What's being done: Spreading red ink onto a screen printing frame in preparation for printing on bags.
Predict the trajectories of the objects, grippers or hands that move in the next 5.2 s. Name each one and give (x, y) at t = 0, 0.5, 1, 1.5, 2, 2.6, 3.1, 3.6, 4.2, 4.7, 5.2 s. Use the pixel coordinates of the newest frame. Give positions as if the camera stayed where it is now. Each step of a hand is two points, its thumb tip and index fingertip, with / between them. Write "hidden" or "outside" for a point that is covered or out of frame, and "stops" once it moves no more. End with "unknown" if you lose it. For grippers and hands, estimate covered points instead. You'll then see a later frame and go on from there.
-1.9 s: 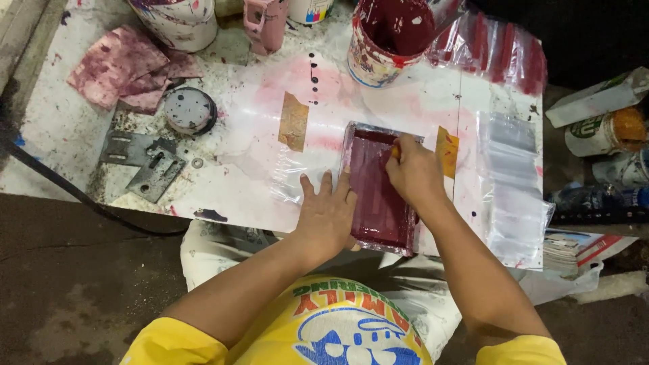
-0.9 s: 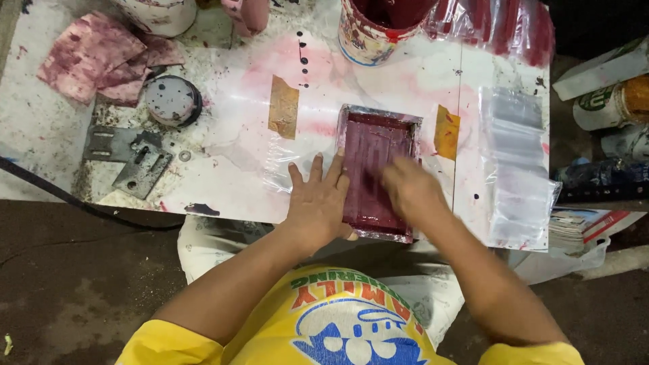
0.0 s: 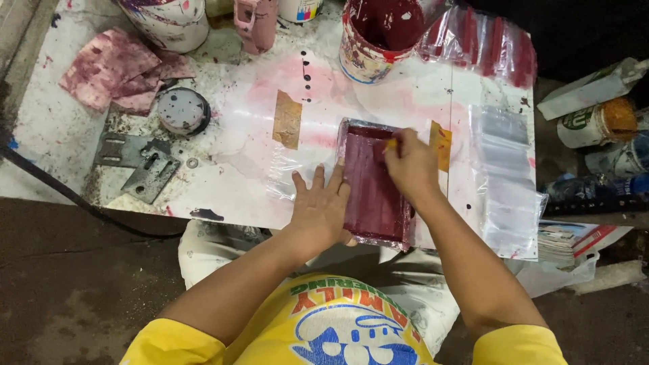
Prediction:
small orange-handled squeegee: (389, 146) (390, 147) (387, 138) (384, 150) (374, 224) (385, 149) (390, 141) (379, 188) (368, 212) (385, 147) (394, 144)
right hand: (389, 149)/(394, 139) (389, 151)/(394, 139) (389, 139)/(392, 139) (382, 153)/(389, 156) (376, 224)/(385, 228) (383, 154)/(387, 143) (391, 145)/(391, 134) (381, 187)/(387, 191) (374, 208)/(370, 209) (384, 152)/(388, 140) (392, 150)/(394, 140)

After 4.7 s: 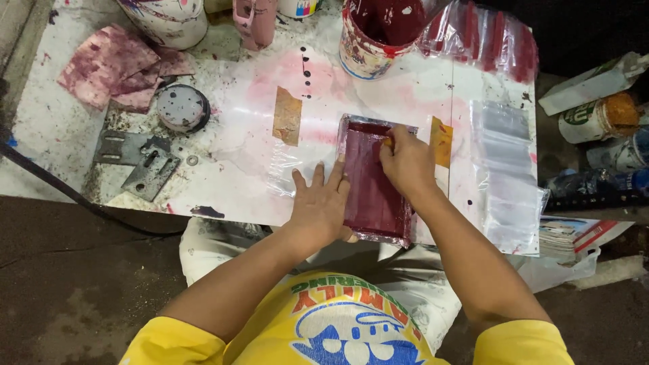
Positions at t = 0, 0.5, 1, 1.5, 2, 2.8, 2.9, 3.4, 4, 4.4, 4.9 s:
small orange-handled squeegee: (386, 143) (395, 140) (386, 137) (378, 222) (388, 147) (391, 135) (388, 132) (377, 217) (393, 141) (388, 140) (380, 136)
right hand: (385, 148)/(389, 136) (393, 145)/(396, 135) (386, 139)/(387, 138) (379, 224)/(379, 226) (383, 152)/(389, 138) (397, 132)/(394, 129) (394, 129)/(392, 129) (380, 216)/(385, 223) (395, 140)/(401, 130) (386, 144)/(392, 136) (386, 140)/(381, 129)

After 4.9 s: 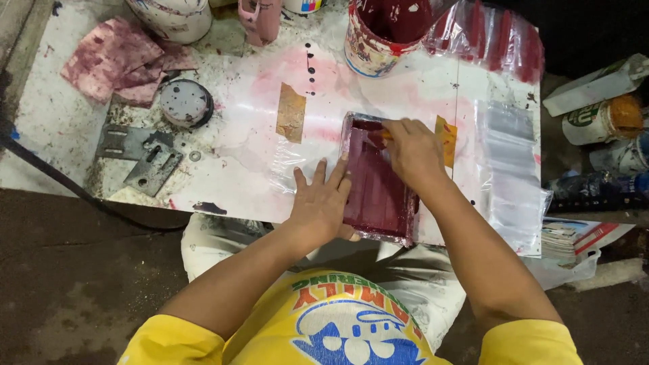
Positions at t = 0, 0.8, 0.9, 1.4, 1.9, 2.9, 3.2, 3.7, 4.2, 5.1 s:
small orange-handled squeegee: (383, 134) (368, 163) (364, 214) (392, 148) (395, 138) (391, 225) (396, 190) (388, 131) (385, 217) (394, 144)
right hand: (389, 139)/(385, 127) (370, 162)/(375, 169) (362, 217)/(369, 221) (395, 147)/(399, 141) (394, 141)/(398, 133) (388, 224)/(391, 229) (391, 187)/(394, 185) (389, 132)/(388, 128) (382, 216)/(382, 216) (391, 147)/(393, 139)

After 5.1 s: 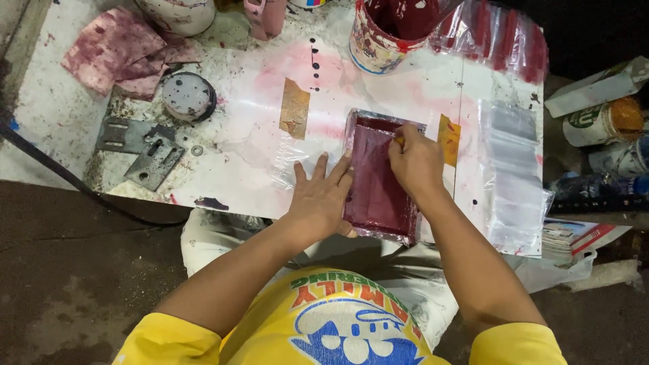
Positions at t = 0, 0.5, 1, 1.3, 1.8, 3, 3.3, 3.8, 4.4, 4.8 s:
small orange-handled squeegee: (398, 142) (397, 130) (380, 223) (395, 194) (397, 142) (392, 127) (374, 131) (377, 205) (366, 138) (362, 215)
left hand: (350, 234)/(351, 173) (351, 236)/(351, 173) (350, 233)/(351, 172) (350, 234)/(351, 172) (352, 235)/(351, 173) (352, 236)/(351, 173) (353, 236)/(356, 162) stops
right hand: (395, 145)/(397, 137) (403, 132)/(402, 125) (381, 224)/(386, 228) (395, 197)/(395, 195) (393, 145)/(399, 134) (394, 128)/(394, 126) (376, 135)/(377, 134) (378, 202)/(379, 195) (367, 142)/(370, 141) (364, 216)/(364, 213)

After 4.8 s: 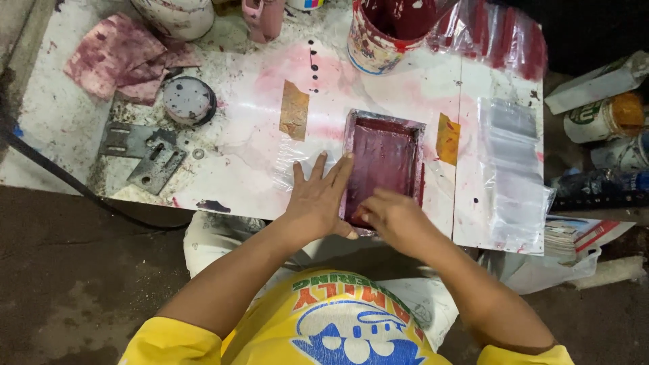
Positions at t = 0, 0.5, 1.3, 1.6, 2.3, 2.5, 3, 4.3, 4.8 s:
small orange-handled squeegee: (362, 215) (384, 125) (396, 159) (392, 146) (384, 126) (375, 125) (374, 225) (392, 208) (394, 140)
right hand: (364, 216)/(364, 213) (387, 126)/(386, 122) (397, 161)/(399, 157) (391, 150)/(393, 137) (391, 127)/(384, 122) (380, 128)/(378, 125) (372, 226)/(378, 228) (392, 210)/(391, 203) (389, 140)/(397, 130)

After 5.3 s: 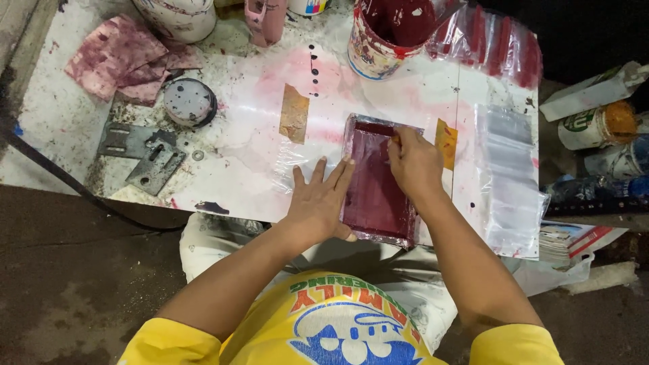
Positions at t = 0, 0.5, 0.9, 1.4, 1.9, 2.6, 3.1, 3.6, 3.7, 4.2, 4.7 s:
small orange-handled squeegee: (393, 141) (390, 129) (379, 127) (372, 229) (395, 133) (386, 220) (396, 145) (393, 145) (397, 139) (391, 137) (378, 227)
right hand: (392, 143)/(396, 134) (394, 129)/(396, 127) (382, 126)/(384, 127) (374, 228)/(378, 234) (397, 135)/(398, 132) (383, 220)/(384, 217) (393, 147)/(400, 138) (392, 147)/(394, 140) (394, 143)/(399, 128) (392, 137)/(391, 135) (379, 230)/(381, 233)

